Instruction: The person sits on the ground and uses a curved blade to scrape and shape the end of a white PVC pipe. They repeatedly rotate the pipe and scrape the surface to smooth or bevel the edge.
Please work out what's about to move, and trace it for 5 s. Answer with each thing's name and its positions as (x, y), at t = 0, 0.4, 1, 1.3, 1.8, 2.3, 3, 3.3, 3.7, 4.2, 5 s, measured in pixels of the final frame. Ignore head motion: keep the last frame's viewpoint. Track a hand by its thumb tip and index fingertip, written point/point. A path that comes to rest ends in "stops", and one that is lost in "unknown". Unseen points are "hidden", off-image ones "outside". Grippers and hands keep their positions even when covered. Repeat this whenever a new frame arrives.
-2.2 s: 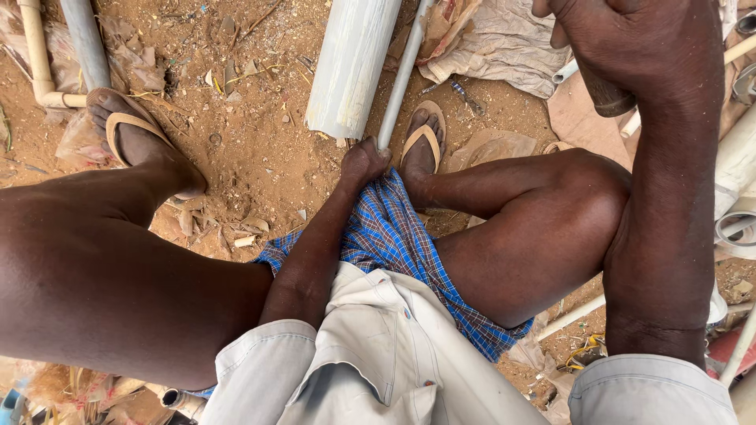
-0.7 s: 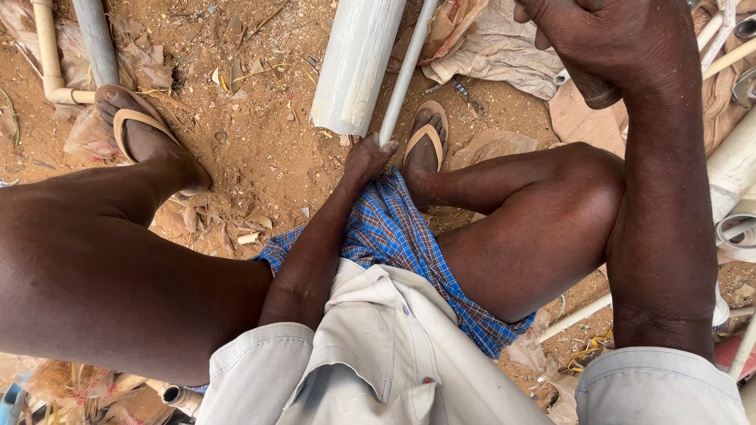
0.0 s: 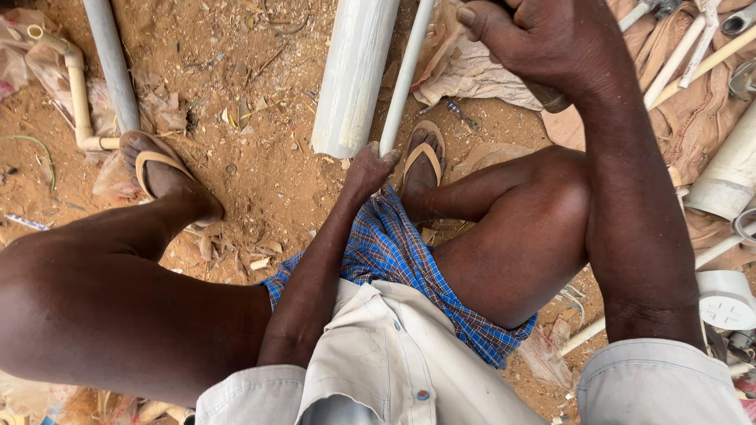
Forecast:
thin grey-white PVC pipe with cream end fitting: (406, 71) (370, 55) (340, 46) (344, 35) (346, 56) (340, 52) (235, 44) (65, 96) (126, 26) outside outside
curved sickle with wooden handle: (543, 87) outside outside outside outside outside outside outside outside outside (221, 65)
left hand: (398, 153)/(387, 158) (357, 141)/(342, 152) (317, 161)/(303, 146) (327, 160)/(314, 155) (332, 158)/(319, 163) (304, 133)/(316, 135) (134, 168)/(205, 131) (5, 325)/outside (99, 168)/(53, 102) (146, 121)/(89, 93) (173, 103)/(129, 82)
right hand: (475, 13)/(488, 33) (447, 14)/outside (415, 24)/outside (412, 26)/outside outside (423, 26)/outside outside outside outside (349, 47)/(325, 1) (314, 104)/(285, 69)

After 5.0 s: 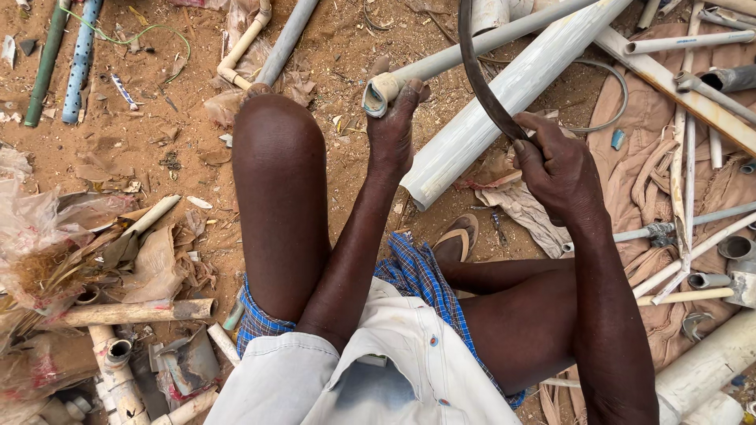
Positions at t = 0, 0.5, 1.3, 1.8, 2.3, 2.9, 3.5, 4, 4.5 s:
thin grey-white PVC pipe with cream end fitting: (478, 46) (484, 56) (489, 60) (481, 65) (482, 68) (490, 74) (482, 76) (487, 85) (487, 96)
curved sickle with wooden handle: (482, 90) (467, 97) (463, 93) (459, 94) (464, 99) (478, 109) (446, 116) (454, 123) (455, 128)
left hand: (413, 88)/(387, 59) (422, 109)/(394, 69) (367, 101)/(412, 69) (374, 103)/(420, 69) (373, 101)/(426, 70) (389, 97)/(436, 80) (383, 97)/(435, 87) (389, 97)/(448, 89) (396, 101)/(439, 86)
right hand: (518, 145)/(516, 116) (502, 146)/(500, 117) (495, 135)/(495, 102) (486, 144)/(485, 112) (491, 148)/(490, 118) (509, 151)/(509, 122) (482, 161)/(481, 135) (489, 166)/(487, 139) (494, 175)/(491, 146)

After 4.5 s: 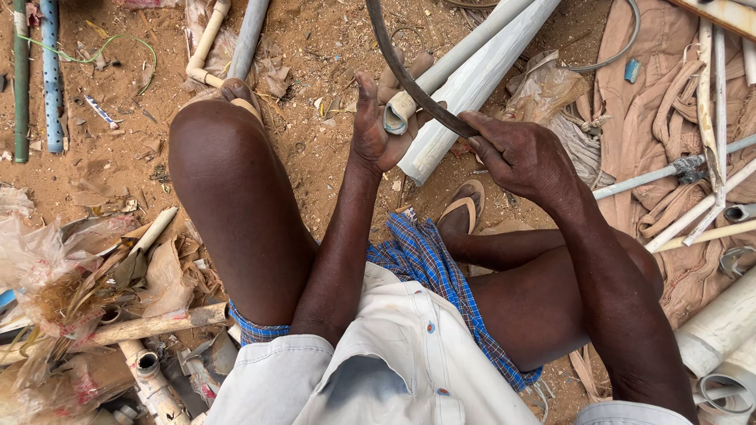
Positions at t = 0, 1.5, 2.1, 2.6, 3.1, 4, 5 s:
thin grey-white PVC pipe with cream end fitting: (456, 56) (462, 66) (463, 66) (464, 58) (497, 53) (517, 47) (532, 49)
curved sickle with wooden handle: (423, 98) (509, 68) (465, 94) (461, 72) (465, 69) (468, 62) (468, 62)
left hand: (356, 78)/(404, 52) (379, 79)/(424, 51) (376, 80)/(412, 50) (371, 58)/(409, 36) (407, 63)/(429, 60) (420, 64)/(447, 60) (437, 72)/(463, 67)
right hand: (473, 144)/(465, 113) (531, 104)/(528, 82) (484, 140)/(495, 98) (495, 115)/(508, 79) (496, 99)/(503, 68) (467, 88)/(499, 55) (472, 76)/(501, 38)

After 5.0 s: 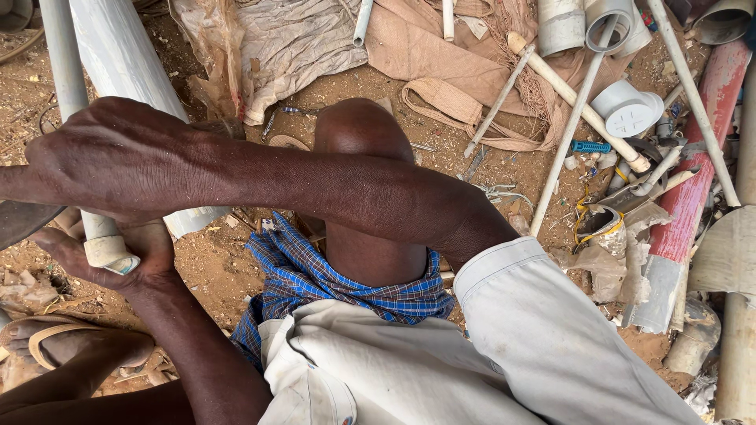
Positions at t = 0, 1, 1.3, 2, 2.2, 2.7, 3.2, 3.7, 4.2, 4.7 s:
thin grey-white PVC pipe with cream end fitting: (68, 83) (170, 208) (186, 199) (179, 236) (182, 227) (193, 218) (187, 162) (180, 146) (169, 153) (182, 154)
curved sickle with wooden handle: (21, 221) (47, 240) (67, 230) (116, 206) (128, 200) (45, 234) (102, 107) (248, 102) (231, 105) (204, 118)
left hand: (31, 251)/(69, 174) (117, 221)/(162, 170) (160, 201)/(166, 161) (175, 267)/(147, 225) (179, 258)/(160, 220) (169, 247)/(172, 205) (197, 226)/(212, 195) (202, 234)/(209, 211) (218, 263)/(203, 240) (245, 293)/(211, 280)
right hand: (62, 200)/outside (133, 201)/(78, 190) unknown

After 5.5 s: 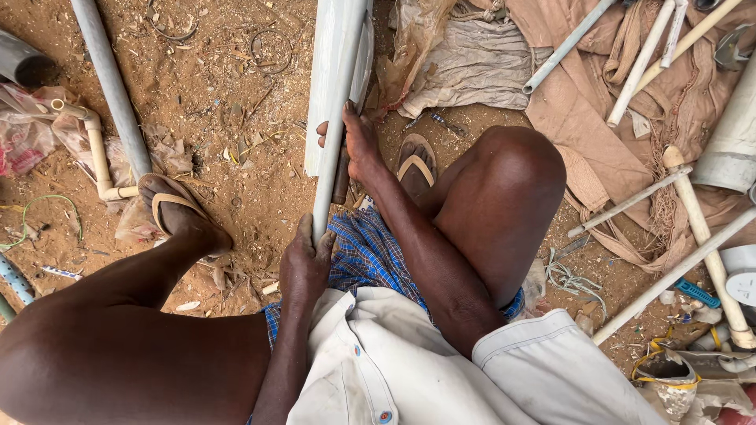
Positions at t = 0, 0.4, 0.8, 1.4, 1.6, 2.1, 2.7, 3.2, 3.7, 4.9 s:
thin grey-white PVC pipe with cream end fitting: (337, 120) (342, 117) (343, 119) (335, 117) (333, 116) (333, 119) (327, 119) (329, 125) (334, 135) (320, 155)
curved sickle with wooden handle: (345, 159) (369, 92) (379, 79) (339, 165) (364, 96) (356, 102) (351, 95) (346, 87) (367, 81) (344, 157)
left hand: (332, 233)/(308, 213) (334, 231)/(310, 210) (333, 224)/(308, 205) (323, 235)/(296, 214) (321, 234)/(296, 216) (328, 232)/(302, 213) (327, 234)/(304, 216) (334, 222)/(318, 204) (336, 213)/(340, 195) (291, 131)/(325, 105)
right hand: (348, 101)/(334, 113) (350, 98)/(334, 112) (362, 86)/(334, 107) (348, 103)/(329, 114) (345, 103)/(328, 111) (341, 102)/(327, 109) (337, 107)/(325, 109) (333, 109)/(328, 98) (344, 100)/(347, 84) (344, 207)/(348, 170)

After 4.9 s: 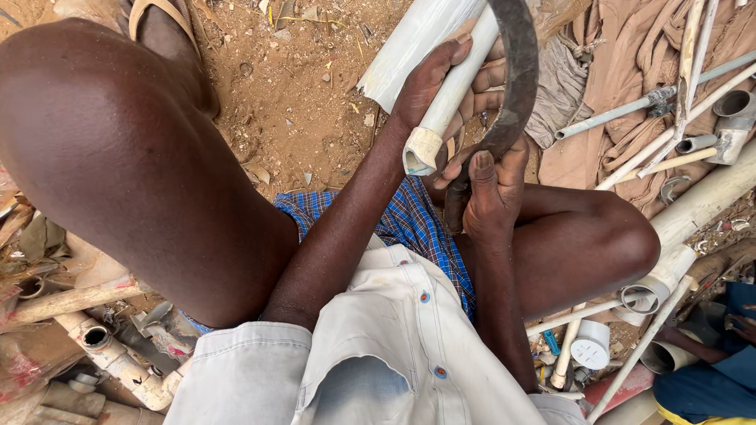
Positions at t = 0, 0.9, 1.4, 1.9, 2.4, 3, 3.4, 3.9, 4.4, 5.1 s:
thin grey-white PVC pipe with cream end fitting: (457, 85) (469, 89) (471, 74) (473, 78) (466, 87) (469, 78) (462, 90) (473, 82) (467, 83) (466, 81)
curved sickle with wooden handle: (515, 106) (485, 58) (446, 92) (455, 90) (475, 70) (452, 95) (461, 81) (461, 90) (448, 105) (449, 96)
left hand: (461, 40)/(502, 42) (470, 57)/(492, 51) (463, 53)/(500, 58) (466, 53)/(496, 52) (469, 56)/(500, 56) (464, 55)/(473, 29) (461, 54)/(476, 29) (467, 53)/(487, 35) stops
right hand: (484, 153)/(490, 120) (478, 120)/(499, 79) (469, 135)/(489, 98) (475, 139)/(496, 105) (478, 135)/(500, 100) (466, 139)/(488, 105) (467, 140)/(488, 105) (473, 138)/(494, 102) (460, 145)/(482, 110) (458, 143)/(484, 110)

